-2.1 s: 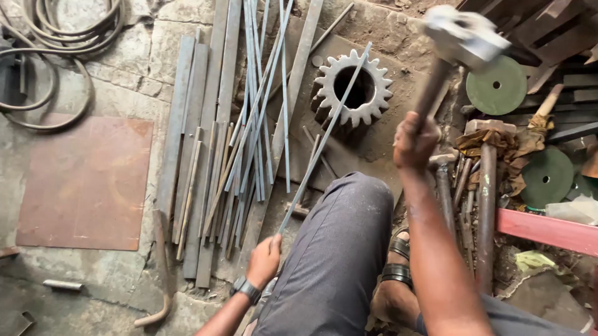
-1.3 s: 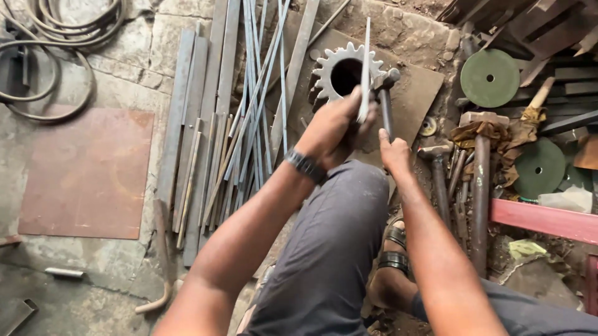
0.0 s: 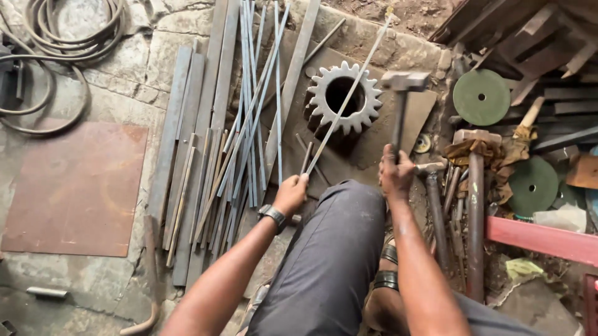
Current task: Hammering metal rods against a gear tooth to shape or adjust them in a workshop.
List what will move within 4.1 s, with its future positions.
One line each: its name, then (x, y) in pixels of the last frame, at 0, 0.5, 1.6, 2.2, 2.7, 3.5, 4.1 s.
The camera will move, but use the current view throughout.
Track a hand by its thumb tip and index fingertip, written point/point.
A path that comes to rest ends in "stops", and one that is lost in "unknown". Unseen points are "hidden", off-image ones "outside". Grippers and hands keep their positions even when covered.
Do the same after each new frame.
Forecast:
steel-headed hammer: (400, 114) (375, 106) (376, 140) (388, 117) (380, 112) (381, 131) (383, 138)
thin square metal rod: (344, 105) (340, 103) (361, 49) (358, 67) (368, 65) (378, 43) (381, 40)
left hand: (305, 177)/(307, 186) (302, 182)/(302, 192) (352, 59)/(382, 68) (331, 124)/(324, 145) (342, 116)/(336, 136) (370, 57)/(386, 79) (376, 55)/(398, 64)
right hand: (389, 146)/(385, 161) (368, 129)/(373, 146) (366, 147)/(377, 162) (386, 148)/(381, 164) (379, 138)/(382, 149) stops

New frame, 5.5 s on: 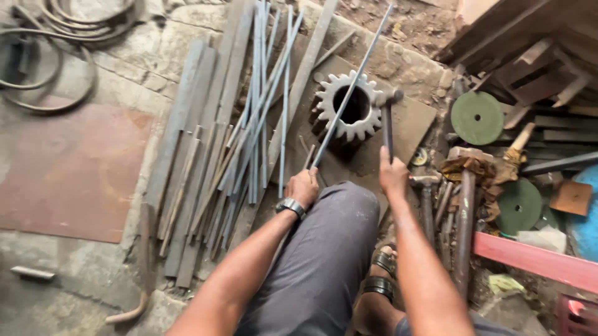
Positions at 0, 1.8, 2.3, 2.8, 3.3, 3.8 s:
steel-headed hammer: (388, 129) hidden (404, 166) (394, 143) (398, 138) (400, 148)
thin square metal rod: (349, 93) outside hidden hidden hidden hidden
thin square metal rod: hidden hidden (237, 242) (357, 96) (406, 77) (411, 69)
left hand: (314, 169)/(312, 180) outside (225, 317)/(223, 309) (314, 161)/(312, 164) (398, 90)/(409, 102) (402, 72)/(425, 80)
right hand: (385, 148)/(386, 163) (375, 145)/(378, 161) (399, 174)/(394, 193) (391, 158)/(389, 179) stops

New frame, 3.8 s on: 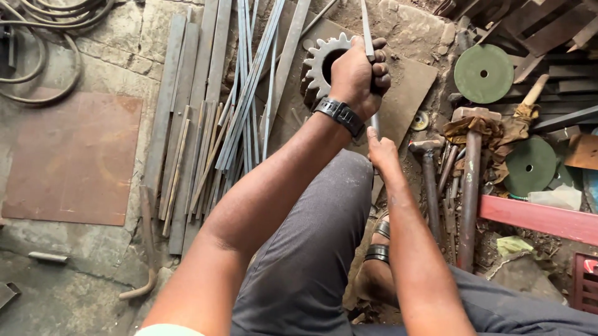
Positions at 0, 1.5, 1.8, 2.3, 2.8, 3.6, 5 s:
steel-headed hammer: (376, 119) (377, 90) (377, 102) (380, 117) (382, 102) (381, 87) (413, 91)
thin square metal rod: (366, 30) (339, 75) (341, 65) (368, 29) (349, 58) (339, 62) (357, 51)
left hand: (358, 35)/(382, 41) (302, 153)/(300, 166) (330, 104)/(333, 115) (369, 35)/(376, 44) (331, 108)/(335, 121) (310, 135)/(311, 148) (337, 94)/(334, 117)
right hand: (369, 127)/(372, 150) (370, 113)/(374, 129) (373, 125)/(382, 139) (373, 124)/(383, 141) (377, 126)/(378, 146) (373, 114)/(377, 131) (390, 116)/(389, 130)

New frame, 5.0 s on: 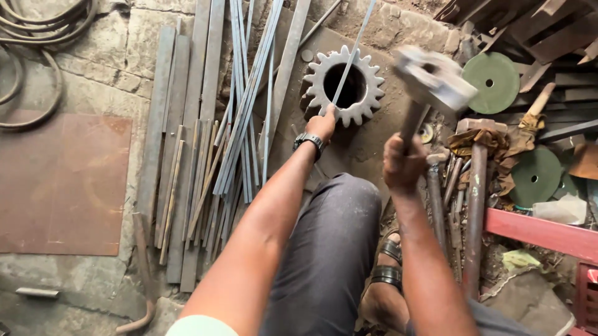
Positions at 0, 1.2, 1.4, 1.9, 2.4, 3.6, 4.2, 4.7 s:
steel-headed hammer: (416, 110) (373, 110) (377, 130) (381, 134) (383, 108) (383, 111) (383, 133) (385, 111)
thin square metal rod: (352, 56) (345, 83) (365, 56) (368, 47) (337, 78) (372, 61) (380, 46) (348, 75)
left hand: (332, 104)/(328, 126) (333, 118)/(342, 139) (362, 66)/(378, 88) (357, 55)/(392, 59) (301, 154)/(306, 171) (359, 63)/(385, 83) (377, 46)/(401, 48) (317, 149)/(323, 156)
right hand: (392, 138)/(389, 149) (371, 132)/(379, 148) (370, 132)/(379, 146) (371, 132)/(376, 148) (382, 131)/(379, 153) (378, 130)/(384, 147) (374, 131)/(377, 146) (383, 133)/(381, 154)

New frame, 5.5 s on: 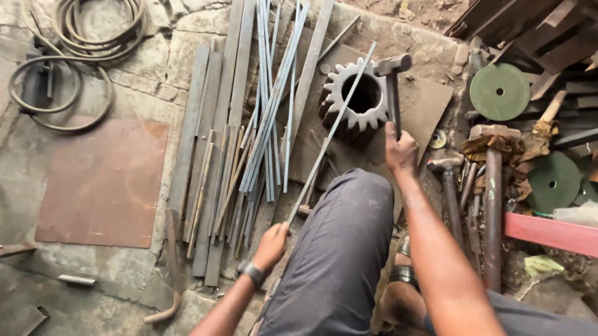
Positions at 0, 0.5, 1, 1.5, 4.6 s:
steel-headed hammer: (392, 97) (390, 131) (393, 127) (407, 92) (416, 151)
thin square metal rod: (329, 138) (377, 65) (383, 67) (352, 83) hidden
left hand: (284, 219)/(289, 230) (377, 67)/(387, 81) (375, 61)/(399, 76) (325, 155)/(324, 170) unknown
right hand: (385, 122)/(389, 137) (384, 133)/(395, 147) (386, 132)/(391, 151) (398, 122)/(402, 139) (402, 170)/(406, 182)

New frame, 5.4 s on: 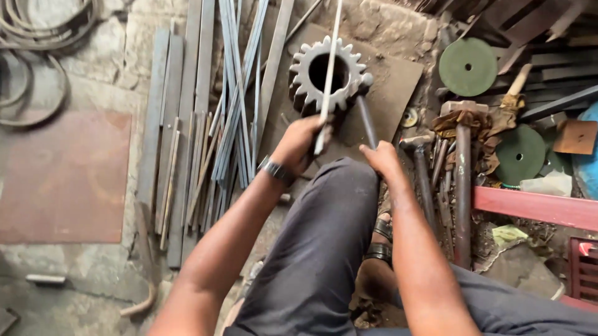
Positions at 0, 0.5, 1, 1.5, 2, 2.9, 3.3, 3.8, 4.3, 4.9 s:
steel-headed hammer: (365, 114) (371, 123) (370, 111) (374, 104) (388, 88) (370, 107) (376, 108) (374, 107) (394, 83) (376, 98)
thin square metal rod: (330, 73) (355, 34) (348, 50) (330, 62) (345, 53) (346, 57) (364, 23) (343, 63) (325, 91) (329, 73)
left hand: (319, 117)/(328, 121) (346, 28)/(359, 46) (343, 49)/(359, 65) (314, 124)/(313, 119) (329, 100)/(296, 110) (344, 84)/(350, 100) (359, 20)/(372, 31) (334, 93)/(340, 106) (292, 176)/(291, 192) (319, 120)/(327, 132)
right hand: (360, 147)/(371, 152) (361, 140)/(374, 146) (362, 137)/(372, 147) (370, 133)/(375, 151) (375, 119)/(377, 130) (369, 126)/(373, 149) (372, 125)/(375, 148) (371, 126)/(373, 150) (378, 113)/(378, 126) (371, 119)/(380, 135)

